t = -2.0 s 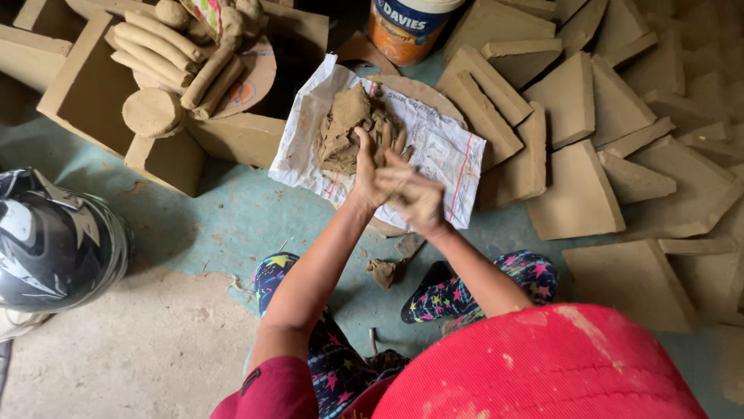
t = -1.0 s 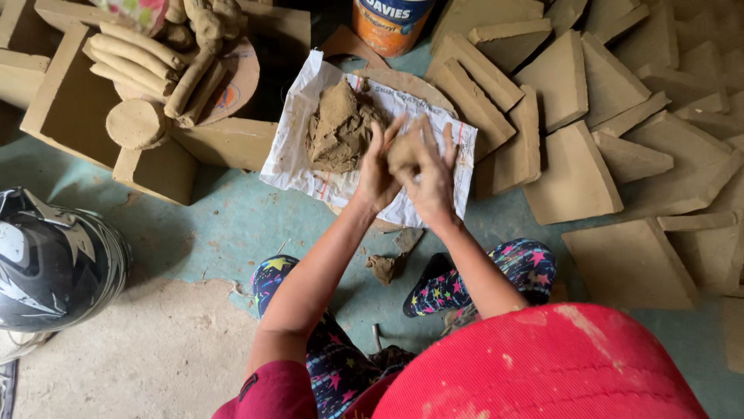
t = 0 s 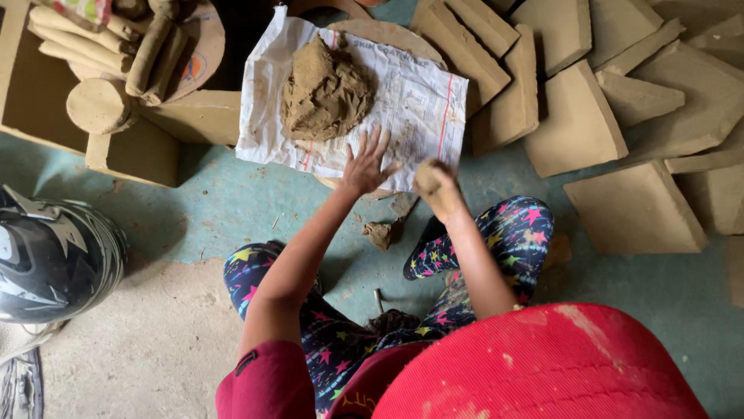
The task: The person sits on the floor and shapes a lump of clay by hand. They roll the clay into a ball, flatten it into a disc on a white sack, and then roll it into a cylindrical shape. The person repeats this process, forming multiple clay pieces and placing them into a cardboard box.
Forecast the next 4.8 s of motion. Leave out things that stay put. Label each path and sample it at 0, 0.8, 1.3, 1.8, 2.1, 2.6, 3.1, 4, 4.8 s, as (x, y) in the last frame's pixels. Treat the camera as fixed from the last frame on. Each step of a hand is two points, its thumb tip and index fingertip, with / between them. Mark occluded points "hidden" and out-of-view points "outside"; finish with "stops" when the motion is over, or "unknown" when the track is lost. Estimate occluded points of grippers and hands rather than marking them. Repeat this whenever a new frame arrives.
smooth hand-shaped clay piece: (429, 178) (392, 156) (393, 150) (394, 154) (396, 154) (396, 152) (392, 153) stops
left hand: (402, 167)/(390, 131) (381, 199)/(385, 171) (377, 200)/(383, 180) (376, 201)/(383, 178) (374, 201)/(385, 180) (378, 199)/(385, 178) (378, 198)/(384, 177) (378, 189)/(361, 155) (372, 190)/(355, 149)
right hand: (431, 167)/(428, 164) (407, 150)/(412, 135) (366, 122)/(385, 88) (376, 93)/(393, 56) (368, 100)/(396, 64) (420, 108)/(396, 72) (380, 102)/(401, 72) (377, 146)/(380, 117) (384, 166)/(388, 136)

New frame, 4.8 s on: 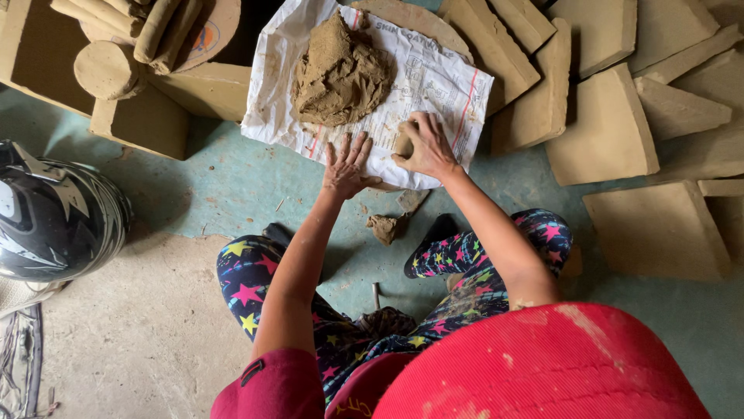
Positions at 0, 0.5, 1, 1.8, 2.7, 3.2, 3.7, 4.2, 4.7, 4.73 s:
smooth hand-shaped clay piece: (407, 140) (460, 149) (411, 145) (404, 145) (406, 149) (415, 144) (415, 144) (415, 144) (405, 148) (404, 146)
left hand: (382, 182)/(368, 138) (386, 195)/(376, 143) (377, 225)/(385, 167) (379, 229)/(388, 167) (380, 229)/(389, 166) (379, 228)/(389, 166) (381, 228)/(387, 180) (377, 229)/(389, 167) stops
right hand: (397, 159)/(404, 129) (464, 146)/(479, 123) (451, 104)/(464, 79) (394, 108)/(419, 81) (389, 139)/(411, 113) (423, 110)/(428, 106) (339, 80)/(339, 72) (447, 109)/(474, 70) (407, 113)/(417, 73) (406, 107)/(423, 72)

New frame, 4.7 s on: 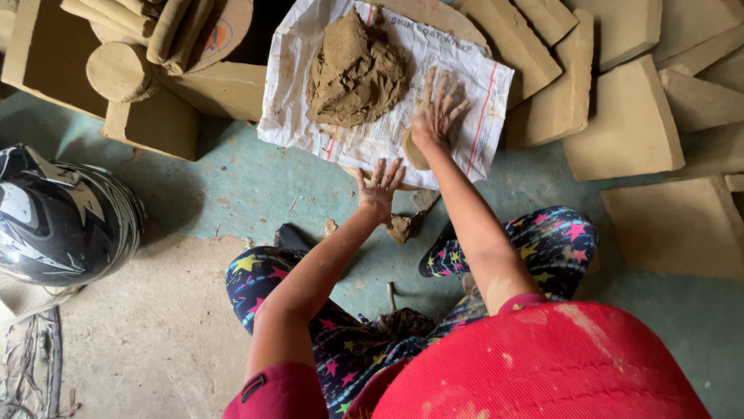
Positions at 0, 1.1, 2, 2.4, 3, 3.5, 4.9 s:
smooth hand-shaped clay piece: (418, 148) (413, 138) (475, 162) (424, 142) (418, 147) (422, 144) (417, 140)
left hand: (392, 232)/(403, 170) (390, 219)/(381, 152) (388, 216)/(383, 149) (387, 217)/(382, 150) (385, 218)/(381, 151) (387, 220)/(385, 153) (355, 114)/(392, 100)
right hand: (420, 108)/(438, 72) (394, 155)/(415, 120) (479, 165)/(497, 143) (433, 140)/(428, 113) (404, 101)/(431, 74) (417, 90)/(446, 66) (428, 147)/(429, 108)

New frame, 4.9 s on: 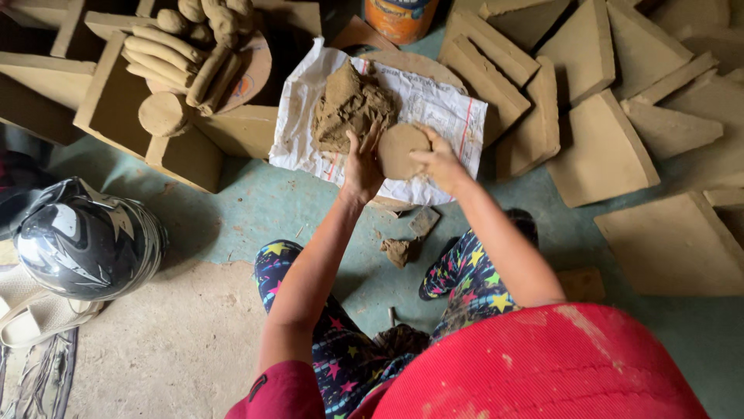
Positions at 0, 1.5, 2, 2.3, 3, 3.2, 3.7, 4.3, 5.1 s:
smooth hand-shaped clay piece: (402, 151) (295, 143) (319, 138) (331, 140) (361, 138) (365, 139) (347, 137) (352, 150) (386, 145)
small rough clay lump: (399, 250) (401, 241) (431, 121) (430, 124) (428, 126) (424, 128) stops
left hand: (348, 130)/(380, 121) (263, 121)/(293, 116) (290, 115)/(313, 112) (304, 116)/(324, 111) (338, 113)/(358, 113) (339, 112)/(357, 113) (311, 116)/(345, 110) (339, 120)/(351, 116) (361, 109)/(380, 110)
right hand: (412, 158)/(413, 126) (398, 255)/(383, 218) (430, 133)/(440, 96) (446, 122)/(468, 103) (437, 125)/(448, 114) (433, 126)/(441, 119) (434, 87)/(436, 85) (362, 162)/(354, 144) (368, 142)/(387, 125)

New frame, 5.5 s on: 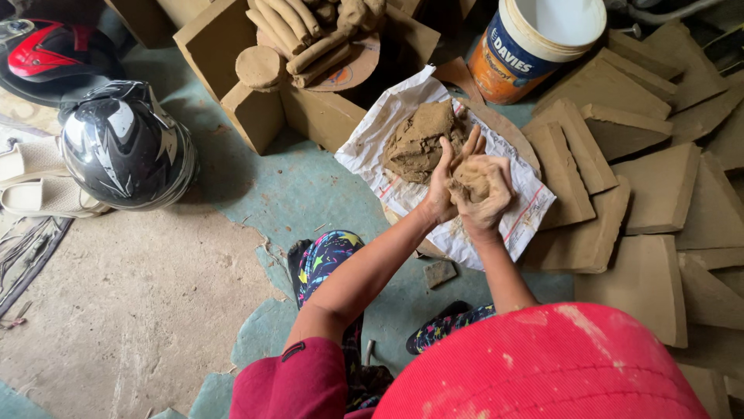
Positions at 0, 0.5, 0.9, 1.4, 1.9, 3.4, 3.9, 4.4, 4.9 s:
smooth hand-shaped clay piece: (471, 180) (457, 171) (472, 193) (447, 190) (426, 167) (422, 215) (443, 181) (462, 202) (440, 181)
left hand: (439, 136)/(476, 124) (437, 139)/(460, 146) (472, 174)/(474, 167) (420, 139)/(455, 142) (432, 146)/(432, 155) (412, 157)/(451, 169) (428, 147)/(448, 157) (457, 173)/(465, 157) (418, 149)/(452, 153)
right hand: (447, 181)/(469, 163) (475, 167)/(501, 139) (474, 165)/(508, 129) (439, 180)/(441, 178) (498, 161)/(527, 138) (403, 228)/(409, 194) (461, 182)/(474, 146) (478, 169)/(500, 136) (447, 183)/(457, 154)

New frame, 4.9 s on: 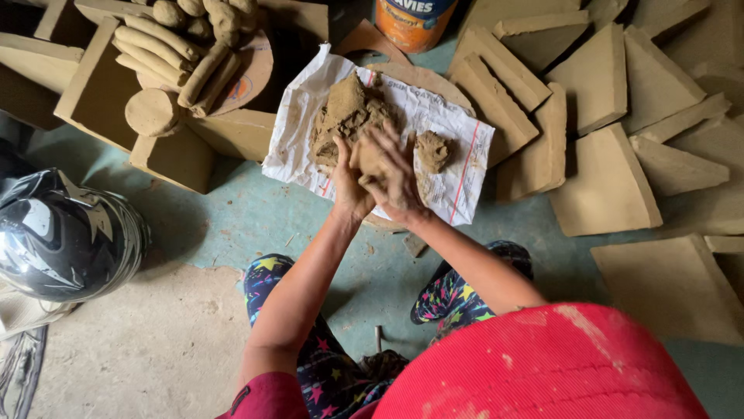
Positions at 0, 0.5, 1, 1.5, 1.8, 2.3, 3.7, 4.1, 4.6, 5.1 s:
smooth hand-shaped clay piece: (367, 165) (384, 171) (377, 181) (420, 203) (480, 122) (401, 183) stops
left hand: (333, 142)/(375, 130) (367, 140)/(382, 139) (327, 135)/(372, 123) (398, 243)/(392, 204) (398, 248)/(391, 205) (395, 253)/(389, 209) (391, 263)/(391, 210) stops
right hand: (370, 168)/(370, 134) (404, 143)/(415, 90) (361, 187)/(367, 142) (426, 186)/(416, 184) (454, 139)/(511, 104) (415, 178)/(419, 166) (373, 165)/(385, 127) (415, 147)/(391, 111) (392, 145)/(409, 115) (387, 149)/(405, 116)

